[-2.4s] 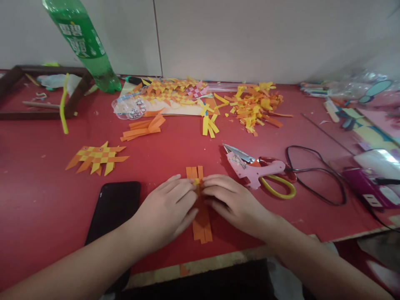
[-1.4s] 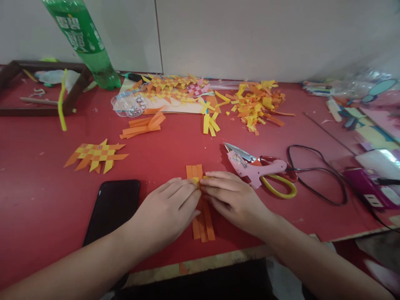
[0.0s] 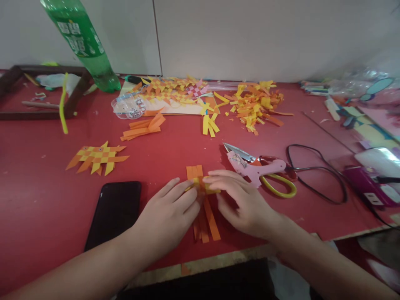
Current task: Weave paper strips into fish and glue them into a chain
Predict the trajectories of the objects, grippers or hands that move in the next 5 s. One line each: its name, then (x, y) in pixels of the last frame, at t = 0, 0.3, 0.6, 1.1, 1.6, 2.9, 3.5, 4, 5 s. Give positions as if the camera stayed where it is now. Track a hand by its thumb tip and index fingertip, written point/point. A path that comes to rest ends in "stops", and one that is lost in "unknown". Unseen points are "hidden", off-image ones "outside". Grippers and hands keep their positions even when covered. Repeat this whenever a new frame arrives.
pink hot glue gun: (250, 170) (250, 170) (249, 169) (248, 183) (249, 175) (230, 175) (231, 173) (233, 170) (236, 165)
right hand: (224, 194)/(210, 188) (269, 168)/(250, 161) (268, 173)/(249, 163) (269, 181)/(245, 171) (259, 179)/(248, 187) (242, 178)/(249, 182) (240, 175)/(242, 179) unknown

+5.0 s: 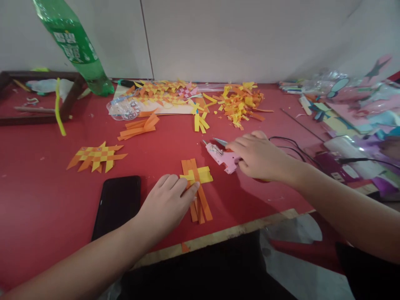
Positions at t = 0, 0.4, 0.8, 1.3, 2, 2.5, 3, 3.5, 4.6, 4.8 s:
orange and yellow paper strip weave: (196, 180) (195, 180) (195, 181) (196, 180) (196, 180) (196, 179) (196, 179) (195, 178) (190, 170) (186, 167)
left hand: (191, 195)/(196, 184) (189, 195)/(195, 185) (185, 195)/(190, 191) (187, 194)/(190, 194) (189, 195)/(192, 194) (190, 194)/(195, 190) (189, 194)/(194, 187) (184, 187)/(182, 179) (197, 170)/(191, 159) (195, 168)/(189, 157)
right hand: (242, 157)/(232, 154) (212, 167)/(202, 165) (198, 181)/(187, 178) (203, 172)/(199, 173) (204, 172)/(202, 174) (208, 182)/(199, 179) (208, 179)/(202, 181) (202, 176)/(200, 175) (195, 164)/(202, 147) (196, 166)/(200, 150)

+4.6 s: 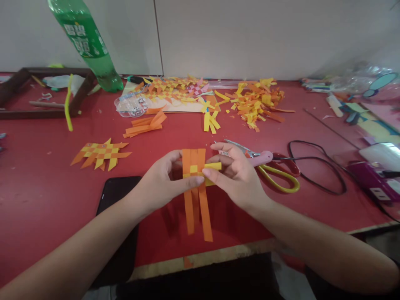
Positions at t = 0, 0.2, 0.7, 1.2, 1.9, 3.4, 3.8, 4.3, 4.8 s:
left hand: (205, 176)/(198, 162) (202, 174)/(196, 159) (203, 175)/(194, 159) (192, 156)/(195, 170) (193, 176)/(204, 177) (201, 172)/(198, 165) (200, 177)/(197, 163) (196, 174)/(191, 171) (195, 179)/(197, 173)
right hand: (203, 168)/(211, 150) (204, 171)/(209, 152) (202, 177)/(207, 164) (214, 174)/(208, 182) (212, 174)/(205, 171) (202, 178)/(199, 169) (205, 174)/(202, 169) (212, 177)/(201, 171) (209, 177)/(202, 165)

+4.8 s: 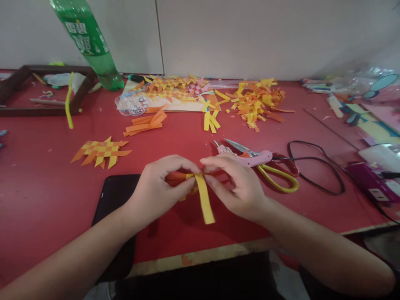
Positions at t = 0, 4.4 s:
orange and yellow paper strip weave: (196, 181) (197, 173)
pink hot glue gun: (246, 160) (217, 167)
left hand: (194, 178)/(196, 172) (199, 239)/(187, 185)
right hand: (208, 175)/(201, 163) (230, 171)/(217, 174)

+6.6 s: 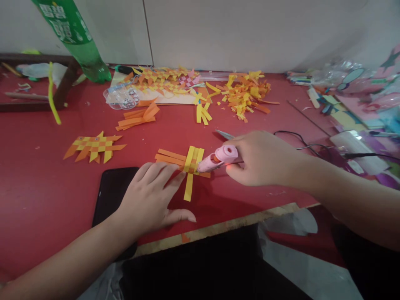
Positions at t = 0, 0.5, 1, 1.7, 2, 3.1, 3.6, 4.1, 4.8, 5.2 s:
left hand: (196, 218)/(186, 175) (196, 218)/(183, 174) (196, 217)/(182, 174) (194, 208)/(176, 178) (185, 195)/(175, 183) (175, 170)/(173, 167) (188, 170)/(186, 157) (193, 172)/(190, 158) (189, 171)/(190, 165) (192, 177)/(199, 171)

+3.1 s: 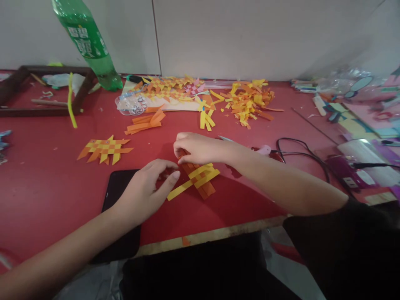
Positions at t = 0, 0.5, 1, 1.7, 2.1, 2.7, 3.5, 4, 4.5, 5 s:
orange and yellow paper strip weave: (196, 174) (196, 171) (199, 173) (196, 170) (198, 174) (196, 171) (196, 175) (196, 172) (188, 152) (188, 152)
left hand: (178, 173)/(176, 171) (191, 174)/(189, 162) (196, 176)/(193, 162) (192, 175)/(193, 169) (195, 181)/(201, 175) (193, 170)/(192, 165) (193, 172)/(193, 166) (196, 167)/(192, 164) (181, 150)/(173, 150) (187, 156)/(173, 153)
right hand: (181, 161)/(181, 159) (186, 156)/(176, 144) (194, 159)/(191, 153) (203, 161)/(197, 147) (197, 168)/(194, 168) (202, 174)/(197, 177) (205, 177)/(197, 181) (211, 183)/(197, 182) (199, 171)/(212, 145) (200, 164)/(213, 146)

